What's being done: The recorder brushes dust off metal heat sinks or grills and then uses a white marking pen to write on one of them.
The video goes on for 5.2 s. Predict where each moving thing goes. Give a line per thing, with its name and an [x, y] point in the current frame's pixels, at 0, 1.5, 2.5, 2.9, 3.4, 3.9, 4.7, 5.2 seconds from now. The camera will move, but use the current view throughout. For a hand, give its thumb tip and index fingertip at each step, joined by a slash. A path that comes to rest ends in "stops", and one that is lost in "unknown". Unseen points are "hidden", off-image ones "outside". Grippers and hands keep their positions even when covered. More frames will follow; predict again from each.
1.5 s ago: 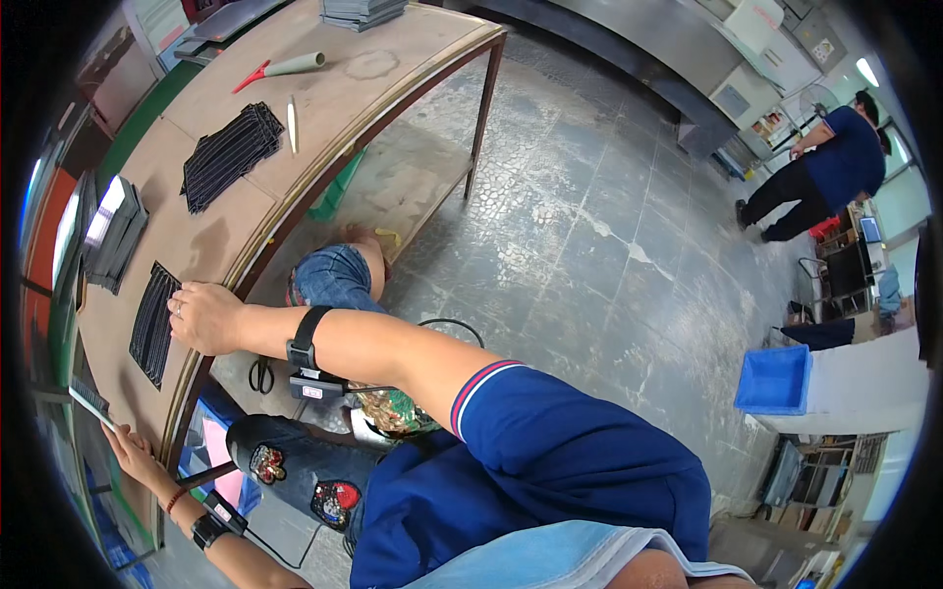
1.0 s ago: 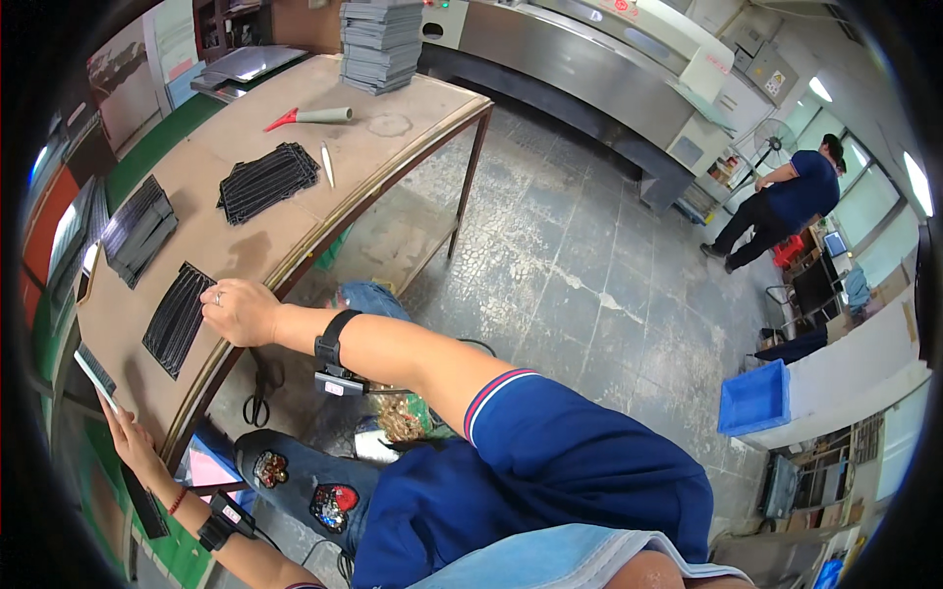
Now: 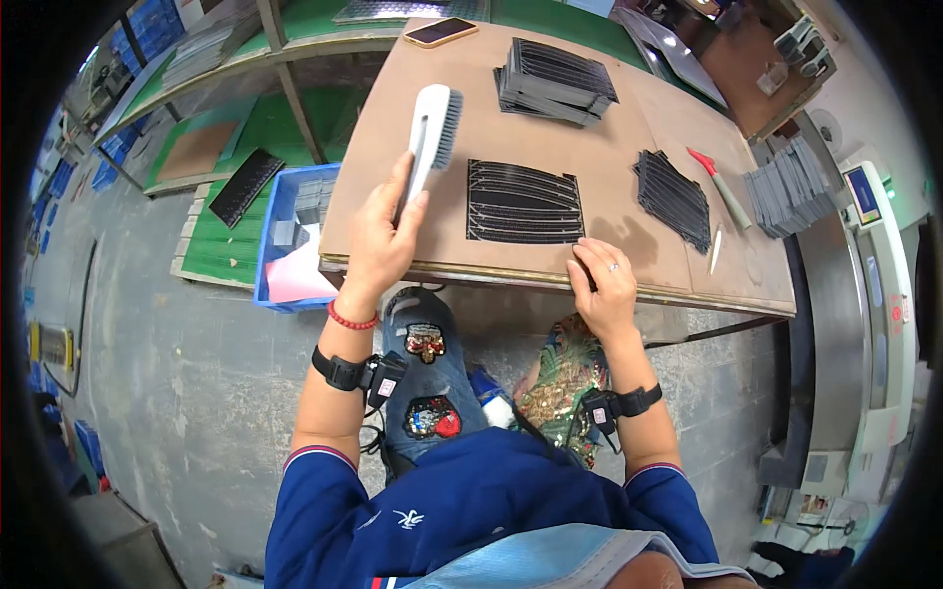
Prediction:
white hand brush: [429, 140] [521, 141] [526, 158] [465, 154] [525, 230] [432, 157] [451, 139] [544, 208]
black slotted grille sheet: [523, 203] [532, 204] [535, 208] [530, 206] [534, 201] [531, 200] [536, 198] [541, 183]
left hand: [423, 200]/[412, 161] [515, 150]/[500, 144] [509, 175]/[502, 162] [445, 165]/[437, 151] [473, 224]/[461, 210] [417, 172]/[401, 169] [430, 161]/[414, 155] [508, 217]/[512, 191]
right hand: [575, 266]/[582, 251] [551, 267]/[566, 245] [552, 267]/[566, 246] [556, 264]/[568, 246] stops

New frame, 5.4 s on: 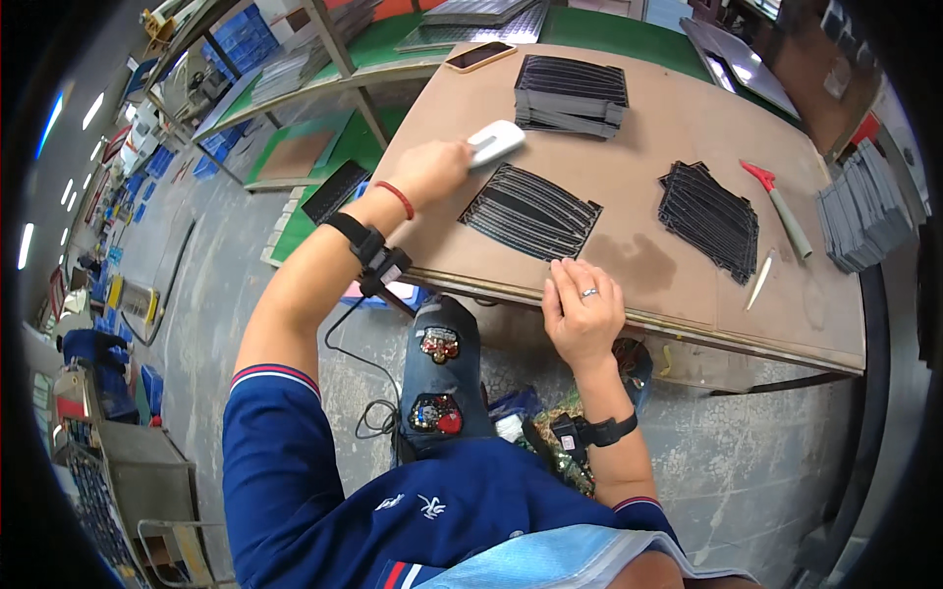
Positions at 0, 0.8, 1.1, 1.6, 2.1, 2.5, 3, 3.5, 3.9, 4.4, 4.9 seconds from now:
white hand brush: [489, 146] [508, 156] [532, 240] [510, 186] [502, 140] [512, 169] [421, 174] [418, 168] [418, 170] [426, 175] [427, 178]
black slotted grille sheet: [532, 214] [537, 215] [538, 204] [550, 218] [534, 213] [544, 218] [541, 219] [522, 226] [546, 237] [552, 227] [527, 221]
left hand: [462, 161]/[462, 156] [483, 166]/[475, 171] [491, 248]/[494, 226] [479, 201]/[474, 190] [481, 150]/[475, 157] [488, 178]/[479, 182] [402, 191]/[406, 178] [398, 186]/[402, 183] [395, 186]/[399, 180] [403, 191]/[406, 191] [406, 193]/[408, 182]
right hand: [557, 283]/[561, 268] [560, 286]/[565, 269] [561, 287]/[567, 270] [565, 286]/[572, 271] [556, 287]/[563, 271] [563, 287]/[569, 273] [565, 262]/[585, 267] [481, 267]/[485, 244] [476, 280]/[504, 248] [569, 295]/[561, 275] [503, 281]/[508, 270]

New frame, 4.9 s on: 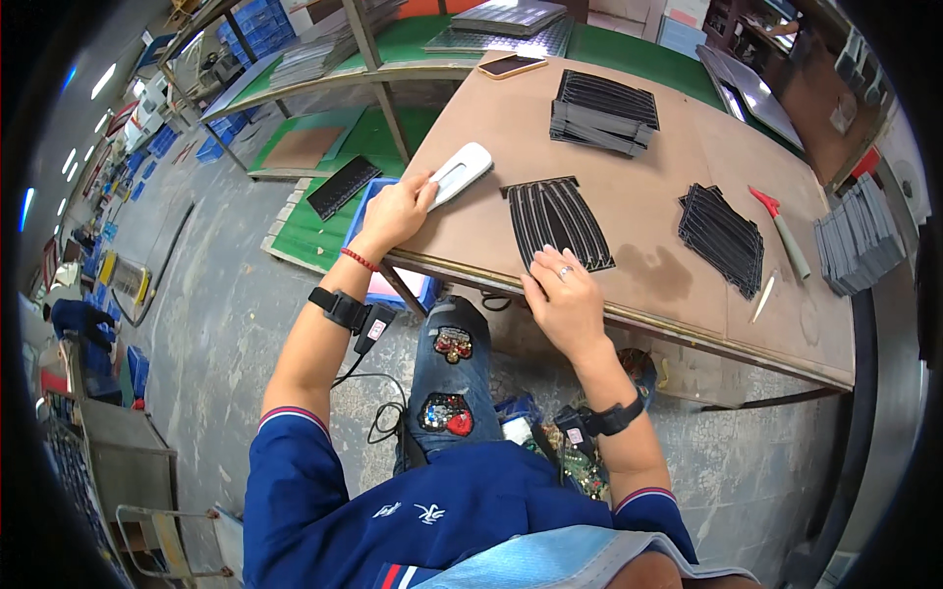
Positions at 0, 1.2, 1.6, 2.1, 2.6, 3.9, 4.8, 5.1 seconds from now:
white hand brush: [455, 175] [549, 150] [560, 165] [526, 159] [537, 182] [607, 250] [507, 193] [549, 244]
left hand: [434, 188]/[434, 177] [535, 157]/[535, 145] [544, 173]/[547, 161] [515, 167]/[521, 149] [518, 197]/[524, 178] [572, 253]/[595, 233] [481, 209]/[488, 187] [522, 256]/[533, 230]

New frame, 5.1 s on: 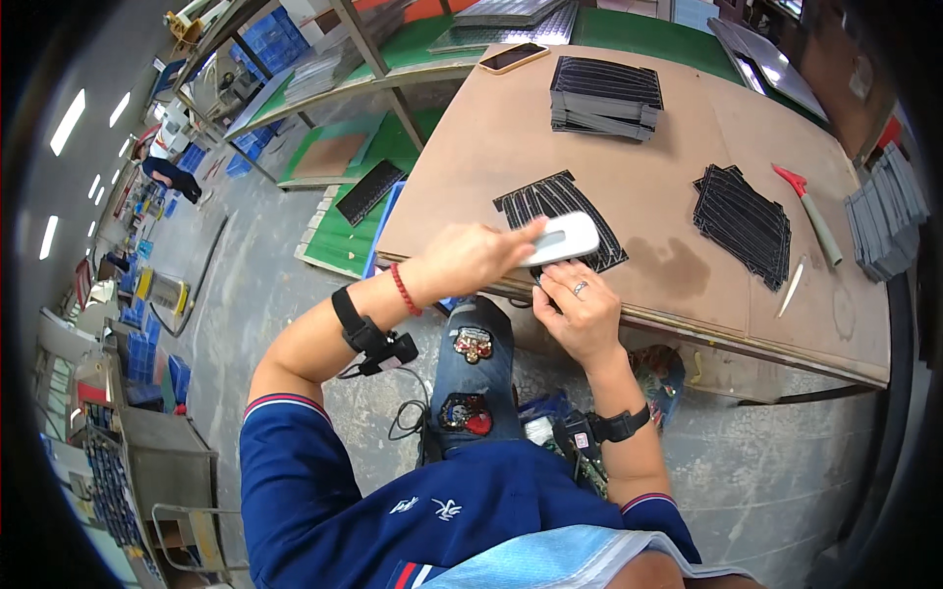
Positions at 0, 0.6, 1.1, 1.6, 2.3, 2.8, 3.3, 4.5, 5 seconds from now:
white hand brush: [556, 240] [523, 147] [487, 145] [466, 175] [466, 175] [466, 175] [466, 175] [466, 175] [472, 164]
black slotted grille sheet: [554, 209] [559, 225] [557, 224] [594, 268] [599, 309] [602, 310] [598, 307] [713, 247] [737, 224]
left hand: [526, 255]/[538, 227] [513, 156]/[512, 147] [477, 154]/[480, 142] [471, 265]/[478, 239] [536, 327]/[540, 347] [536, 339]/[546, 346] [537, 351]/[548, 347] [481, 281]/[491, 259] [456, 196]/[444, 175]
right hand: [546, 291]/[549, 285] [547, 288]/[550, 281] [537, 298]/[547, 282] [622, 353]/[617, 339] [640, 377]/[643, 371] [641, 374]/[647, 370] [659, 366]/[664, 360] [762, 327]/[761, 314] [761, 274]/[760, 268]

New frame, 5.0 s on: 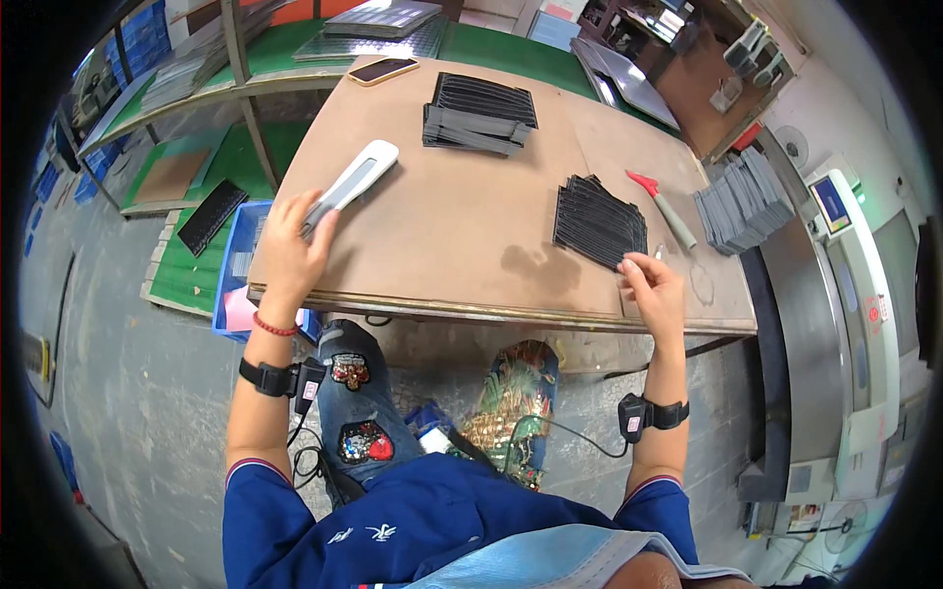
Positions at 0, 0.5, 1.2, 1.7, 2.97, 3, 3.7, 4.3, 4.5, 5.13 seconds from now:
white hand brush: [349, 183] [363, 182] [362, 180] [374, 169] [501, 240] [510, 259] [434, 231] [354, 197] [442, 283] [390, 215]
black slotted grille sheet: [485, 99] [484, 101] [446, 240] [453, 240] [453, 216] [461, 225] [475, 253] [456, 241] [458, 235] [468, 243]
left hand: [332, 218]/[319, 195] [343, 226]/[326, 205] [344, 226]/[325, 199] [368, 199]/[357, 178] [461, 235]/[475, 217] [471, 253]/[486, 236] [425, 266]/[434, 238] [362, 238]/[363, 202] [422, 316]/[432, 276] [369, 238]/[370, 223]
right hand: [629, 267]/[626, 262] [527, 142]/[524, 121] [490, 303]/[494, 285] [478, 305]/[486, 286] [477, 306]/[483, 289] [477, 307]/[483, 290] [482, 303]/[489, 287] stops

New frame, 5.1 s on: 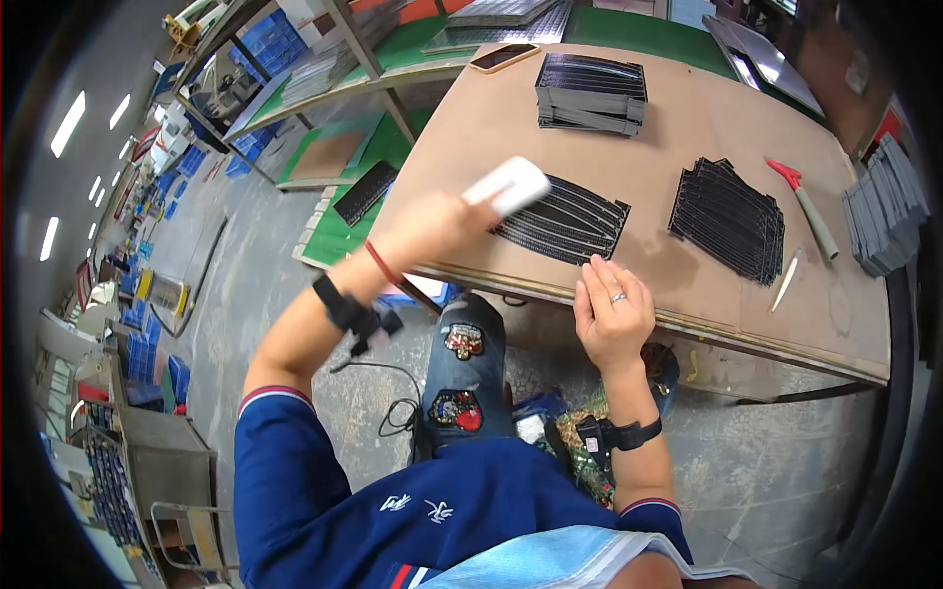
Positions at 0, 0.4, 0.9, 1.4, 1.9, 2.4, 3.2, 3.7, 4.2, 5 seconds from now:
white hand brush: [502, 191] [525, 177] [552, 185] [499, 133] [545, 210] [511, 137] [498, 134] [468, 149] [444, 154] [439, 162]
black slotted grille sheet: [566, 221] [558, 223] [581, 227] [571, 218] [587, 207] [575, 219] [574, 221] [576, 222] [568, 205] [553, 224]
left hand: [480, 213]/[484, 199] [513, 209]/[521, 190] [522, 206]/[510, 208] [480, 157]/[490, 139] [512, 225]/[526, 202] [486, 155]/[493, 142] [483, 152]/[486, 140] [445, 166]/[457, 144] [428, 179]/[422, 155] [419, 191]/[419, 179]
right hand: [587, 285]/[594, 269] [582, 288]/[587, 271] [564, 284]/[577, 270] [558, 278]/[572, 267] [565, 280]/[577, 268] [559, 270]/[570, 269] [553, 272]/[562, 267] [555, 274]/[565, 267] [473, 234]/[506, 197] [481, 286]/[493, 273]

